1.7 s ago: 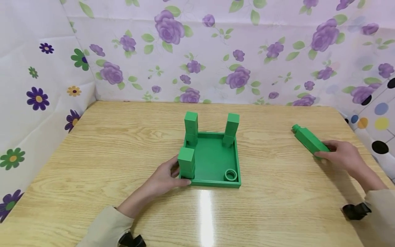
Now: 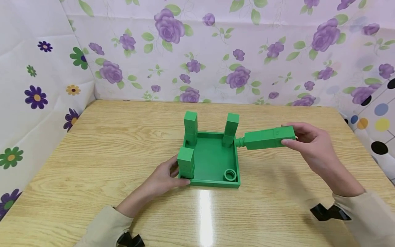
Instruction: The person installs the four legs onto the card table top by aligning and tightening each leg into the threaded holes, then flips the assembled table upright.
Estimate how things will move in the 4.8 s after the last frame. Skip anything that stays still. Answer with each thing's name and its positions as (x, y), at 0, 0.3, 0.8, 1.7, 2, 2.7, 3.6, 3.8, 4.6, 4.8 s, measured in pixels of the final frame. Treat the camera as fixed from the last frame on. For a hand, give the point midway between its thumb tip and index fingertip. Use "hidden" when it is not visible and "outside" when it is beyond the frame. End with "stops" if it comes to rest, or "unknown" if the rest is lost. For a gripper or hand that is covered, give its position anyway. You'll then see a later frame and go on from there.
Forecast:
green table leg: (267, 138) (259, 140) (248, 155) (236, 164) (235, 163) (237, 164) (235, 164) (234, 164) (230, 164) (232, 165)
right hand: (277, 133) (270, 129) (249, 142) (231, 155) (230, 156) (229, 154) (228, 158) (228, 157) stops

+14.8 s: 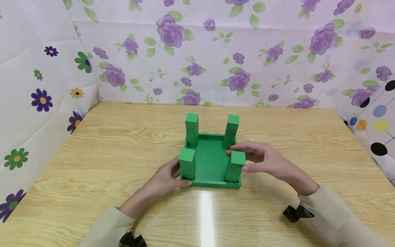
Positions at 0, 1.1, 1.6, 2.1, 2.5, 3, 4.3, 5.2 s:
right hand: (232, 157) (231, 158) (230, 158) (227, 158) (229, 157) (233, 156) (231, 158) (240, 161)

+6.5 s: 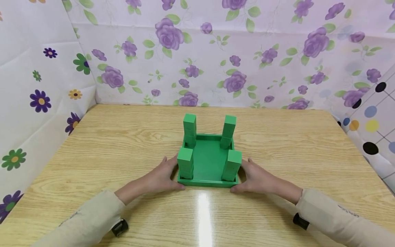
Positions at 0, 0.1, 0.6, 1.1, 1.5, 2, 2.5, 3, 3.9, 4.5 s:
green table leg: (232, 165) (232, 165) (233, 161) (236, 136) (242, 109) (236, 104) (235, 110) (235, 109) (235, 110) (235, 99)
green table top with legs: (208, 161) (208, 160) (209, 157) (210, 146) (209, 131) (214, 137) (216, 143) (217, 142) (216, 142) (216, 133)
left hand: (185, 167) (185, 167) (185, 166) (183, 150) (179, 121) (185, 129) (187, 132) (187, 134) (187, 142) (186, 128)
right hand: (225, 173) (225, 173) (226, 171) (232, 152) (233, 139) (237, 128) (238, 129) (239, 135) (238, 142) (242, 131)

